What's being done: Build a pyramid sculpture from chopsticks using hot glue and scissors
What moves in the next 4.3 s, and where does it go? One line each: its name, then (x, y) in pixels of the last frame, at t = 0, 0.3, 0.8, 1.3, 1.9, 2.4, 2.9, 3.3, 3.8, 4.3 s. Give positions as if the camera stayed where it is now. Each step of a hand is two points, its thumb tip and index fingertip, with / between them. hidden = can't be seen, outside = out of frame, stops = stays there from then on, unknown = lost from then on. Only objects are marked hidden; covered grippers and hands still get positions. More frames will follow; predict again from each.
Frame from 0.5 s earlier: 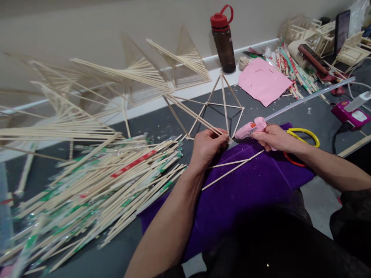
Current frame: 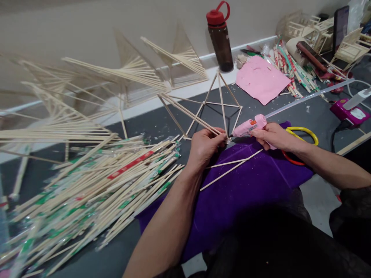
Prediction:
pink hot glue gun: (252, 126) (257, 119) (274, 90) (275, 92) (276, 96) stops
left hand: (228, 136)/(225, 135) (228, 135)/(224, 134) (228, 135)/(225, 133) (225, 134)/(224, 133) (223, 141)/(221, 140) (227, 142)/(226, 143) stops
right hand: (248, 132)/(261, 144) (253, 120)/(258, 135) (273, 80)/(270, 92) (276, 91)/(282, 95) (234, 135)/(232, 137) stops

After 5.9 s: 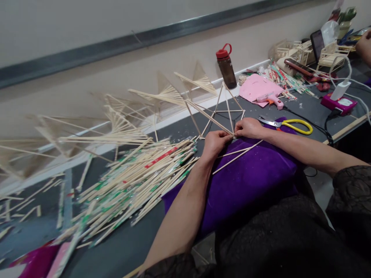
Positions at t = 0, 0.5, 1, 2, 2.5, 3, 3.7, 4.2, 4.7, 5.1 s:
left hand: (234, 137)/(231, 140) (234, 137)/(231, 140) (233, 132)/(229, 137) (234, 132)/(231, 137) (237, 136)/(233, 137) (237, 136)/(234, 139) (237, 136)/(233, 139) (234, 136)/(230, 138) (232, 132)/(229, 134) (230, 130)/(226, 131)
right hand: (236, 134)/(236, 133) (236, 134)/(237, 133) (236, 134)/(236, 133) (238, 112)/(240, 118) (253, 85)/(255, 98) (244, 102)/(249, 112) (240, 108)/(246, 117) (239, 114)/(245, 119) (239, 122)/(245, 127) (243, 129)/(240, 130)

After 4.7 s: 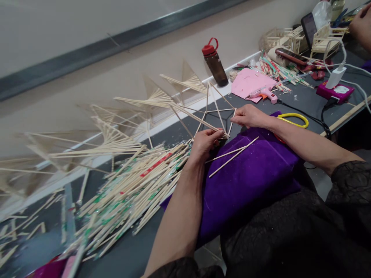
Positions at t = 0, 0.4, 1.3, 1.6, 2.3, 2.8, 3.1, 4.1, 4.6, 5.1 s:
left hand: (226, 132)/(224, 134) (223, 130)/(220, 131) (222, 129)/(218, 129) (229, 135)/(223, 131) (228, 134)/(223, 130) (228, 135)/(226, 135) stops
right hand: (232, 120)/(239, 125) (237, 128)/(235, 128) (231, 134)/(229, 135) (232, 134)/(230, 134) (233, 132)/(230, 132) (231, 133)/(228, 131) stops

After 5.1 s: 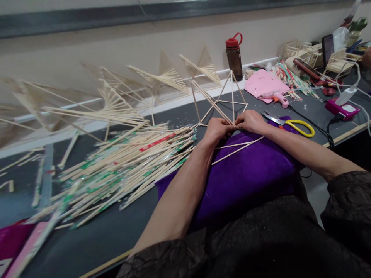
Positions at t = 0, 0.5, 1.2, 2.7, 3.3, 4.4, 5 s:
chopstick pyramid frame: (219, 103) (219, 103) (219, 103) (219, 95) (218, 92) (211, 93) (208, 91)
left hand: (238, 128)/(233, 130) (237, 128)/(233, 129) (235, 127)/(232, 128) (230, 119)/(226, 119) (231, 118)/(226, 119) (227, 118)/(226, 119) (226, 116)/(224, 117)
right hand: (237, 127)/(235, 125) (238, 127)/(235, 125) (241, 121)/(237, 122) (246, 108)/(247, 111) (241, 108)/(242, 110) (298, 70)/(300, 83) (235, 121)/(234, 124)

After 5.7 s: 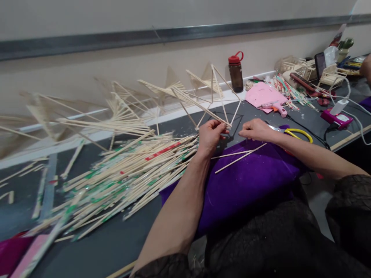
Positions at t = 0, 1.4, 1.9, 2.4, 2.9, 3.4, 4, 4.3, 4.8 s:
chopstick pyramid frame: (209, 101) (222, 113) (222, 113) (221, 113) (227, 112) (228, 112) (234, 116) (236, 113) (230, 115)
left hand: (227, 125)/(226, 125) (232, 131)/(231, 130) (231, 130)/(229, 135) (233, 130)/(230, 133) (247, 138)/(247, 129) (241, 130)/(232, 143) (220, 107)/(223, 121) (236, 120)/(229, 139) (267, 168)/(267, 164)
right hand: (239, 133)/(244, 138) (243, 134)/(245, 137) (245, 142)/(243, 142) (244, 141)/(243, 142) (238, 128)/(238, 132) (239, 139)/(226, 132) (235, 154)/(234, 157) (243, 121)/(242, 126) (259, 123)/(256, 126)

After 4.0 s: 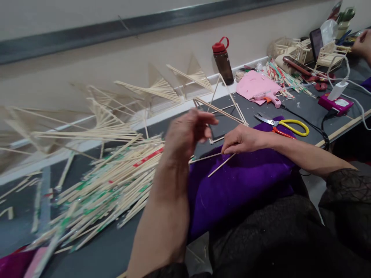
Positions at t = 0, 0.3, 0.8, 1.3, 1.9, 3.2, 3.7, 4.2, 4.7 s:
chopstick pyramid frame: (219, 112) (220, 109) (219, 111) (214, 112) (213, 109) (213, 108) (209, 110) (206, 111) (204, 111)
left hand: (199, 104)/(207, 119) (221, 117)/(217, 137) (257, 168)/(258, 163) unknown
right hand: (225, 153)/(224, 157) (229, 118)/(229, 123) (250, 117)/(249, 121) (248, 124)/(244, 126) (235, 142)/(235, 143) (246, 118)/(242, 120) (240, 129)/(236, 130) (237, 129)/(234, 128) (235, 130)/(232, 128)

